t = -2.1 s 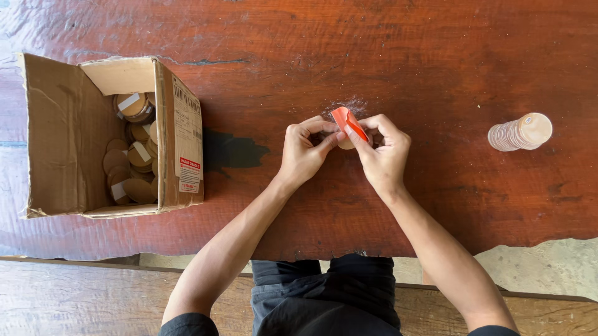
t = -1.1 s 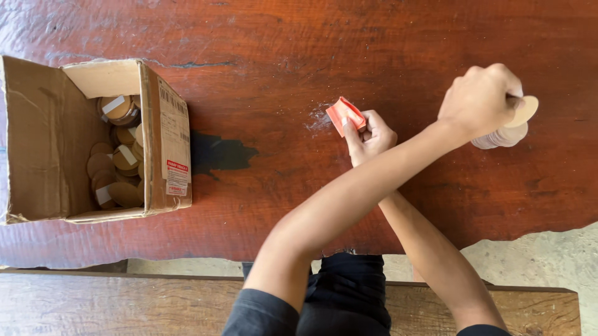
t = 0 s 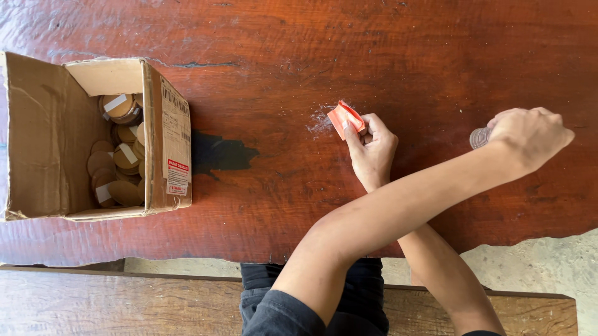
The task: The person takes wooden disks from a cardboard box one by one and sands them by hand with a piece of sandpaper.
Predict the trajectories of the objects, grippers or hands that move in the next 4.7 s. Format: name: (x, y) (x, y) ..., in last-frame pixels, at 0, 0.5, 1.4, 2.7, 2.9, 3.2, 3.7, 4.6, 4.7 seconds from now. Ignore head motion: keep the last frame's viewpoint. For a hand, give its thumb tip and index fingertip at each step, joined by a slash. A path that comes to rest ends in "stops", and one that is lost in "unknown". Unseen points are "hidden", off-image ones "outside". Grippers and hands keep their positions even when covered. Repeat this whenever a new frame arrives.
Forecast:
folded orange sandpaper: (346, 119) (345, 118) hidden (344, 120) (344, 120) (343, 120) (344, 121) (357, 115) (364, 114)
round wooden disk: hidden hidden hidden (123, 133) (105, 129) (100, 130) (116, 143) (232, 109) (293, 114)
left hand: (513, 134)/(548, 140) (513, 144)/(550, 141) (397, 123)/(398, 101) (106, 134)/(107, 137) (89, 125)/(86, 131) (88, 138)/(94, 111) (97, 132)/(110, 134) (221, 111)/(219, 113) (279, 114)/(281, 118)
right hand: (348, 123)/(353, 136) (349, 122)/(354, 137) (352, 136)/(374, 150) (346, 123)/(351, 137) (347, 123)/(350, 136) (346, 123)/(350, 136) (346, 123)/(350, 137) (356, 120)/(359, 127) (359, 118)/(365, 124)

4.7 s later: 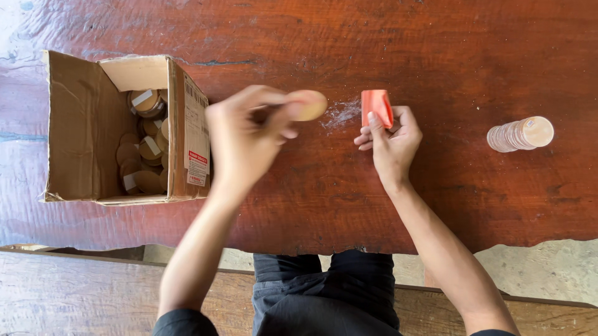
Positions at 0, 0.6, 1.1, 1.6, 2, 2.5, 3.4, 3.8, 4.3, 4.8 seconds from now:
folded orange sandpaper: (377, 108) (385, 112) (369, 122) (366, 124) (369, 125) (365, 126) (367, 123) (364, 125) (367, 125) (352, 133)
round wooden disk: (306, 105) (338, 118) stops
left hand: (293, 106)/(295, 109) (330, 122)/(328, 120) (334, 122)/(331, 121) (335, 126)/(332, 125) stops
right hand: (372, 113)/(378, 119) (377, 116)/(384, 109) (361, 117)/(364, 117) (357, 120)/(363, 130) (361, 121)/(367, 133) (359, 123)/(362, 135) (361, 120)/(364, 131) (358, 123)/(361, 131) (362, 120)/(364, 132) (346, 129)/(353, 142)

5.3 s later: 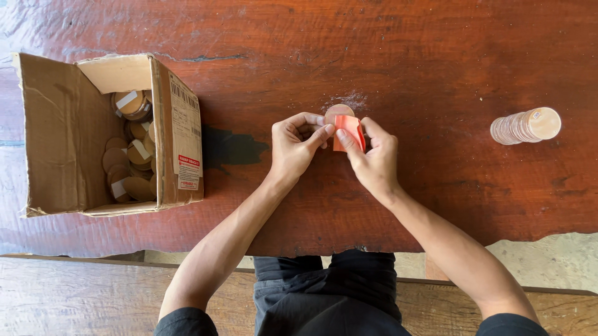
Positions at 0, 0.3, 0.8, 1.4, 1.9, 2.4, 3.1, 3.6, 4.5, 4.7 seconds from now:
folded orange sandpaper: (349, 133) (352, 129) (349, 130) (368, 118) (365, 121) (351, 127) (368, 115) (368, 115) (368, 115) (352, 123)
right hand: (341, 130)/(351, 144) (343, 128)/(353, 141) (340, 129)/(351, 141) (360, 116)/(368, 130) (355, 119)/(364, 134) (339, 127)/(352, 141) (359, 113)/(371, 133) (358, 113)/(371, 132) (355, 115)/(370, 131) (341, 123)/(359, 137)

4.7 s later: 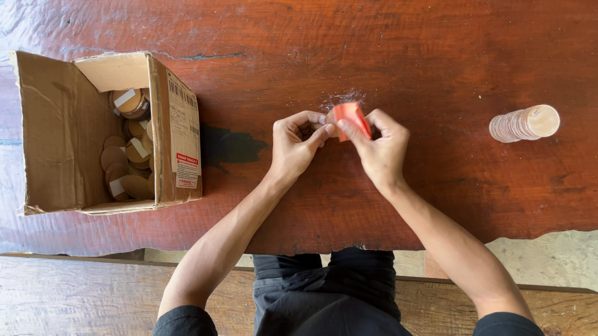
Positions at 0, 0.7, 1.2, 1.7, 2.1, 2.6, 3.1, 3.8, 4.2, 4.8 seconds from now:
folded orange sandpaper: (350, 120) (359, 115) (347, 123) (348, 123) (347, 123) (351, 121) (364, 109) (347, 121) (354, 114) (355, 114)
right hand: (340, 120)/(358, 134) (347, 116)/(364, 130) (336, 123)/(354, 137) (337, 122)/(354, 136) (336, 123)/(355, 137) (338, 119)/(356, 133) (352, 109)/(370, 123) (335, 121)/(351, 130) (343, 117)/(360, 126) (343, 115)/(363, 125)

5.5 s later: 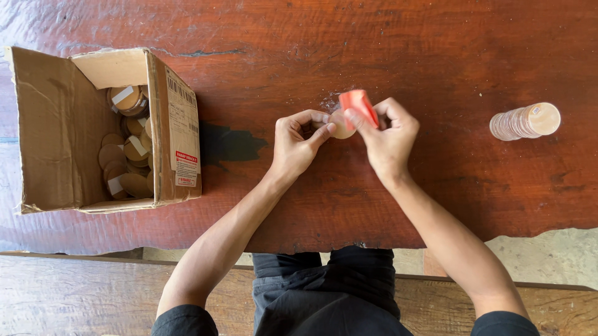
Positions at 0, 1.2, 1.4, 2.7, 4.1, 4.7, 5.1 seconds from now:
folded orange sandpaper: (358, 107) (361, 107) (343, 119) (343, 118) (349, 111) (344, 119) (342, 119)
right hand: (346, 110)/(366, 119) (353, 107)/(367, 106) (337, 119)/(349, 116) (334, 121)/(344, 115) (343, 114)/(350, 109) (335, 122)/(340, 117) (334, 123)/(341, 117)

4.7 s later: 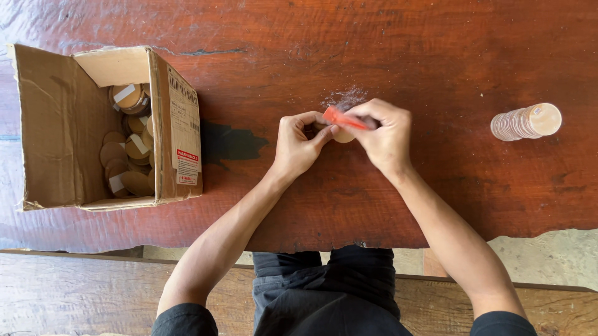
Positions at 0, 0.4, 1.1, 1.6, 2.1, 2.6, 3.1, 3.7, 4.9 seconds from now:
folded orange sandpaper: (345, 119) (343, 118) (358, 105) (357, 105) (374, 95) (364, 101) (361, 105) (361, 99) (358, 106)
round wooden disk: (344, 132) (343, 132) (344, 127) (342, 125) (344, 113) (547, 119) (551, 118) (536, 126) (536, 126)
left hand: (338, 126)/(337, 128) (337, 126)/(335, 127) (334, 123)/(335, 123) (333, 122)/(334, 121) (333, 114)/(334, 112) (550, 115)/(530, 134) (533, 117)/(522, 110) (397, 81)/(397, 77) (127, 120)/(142, 108)
right hand: (336, 121)/(341, 116) (335, 122)/(342, 116) (350, 103)/(360, 103) (350, 102)/(360, 103) (370, 93)/(378, 98) (361, 99)/(367, 108) (360, 102)/(366, 112) (357, 103)/(377, 122) (356, 104)/(363, 114)

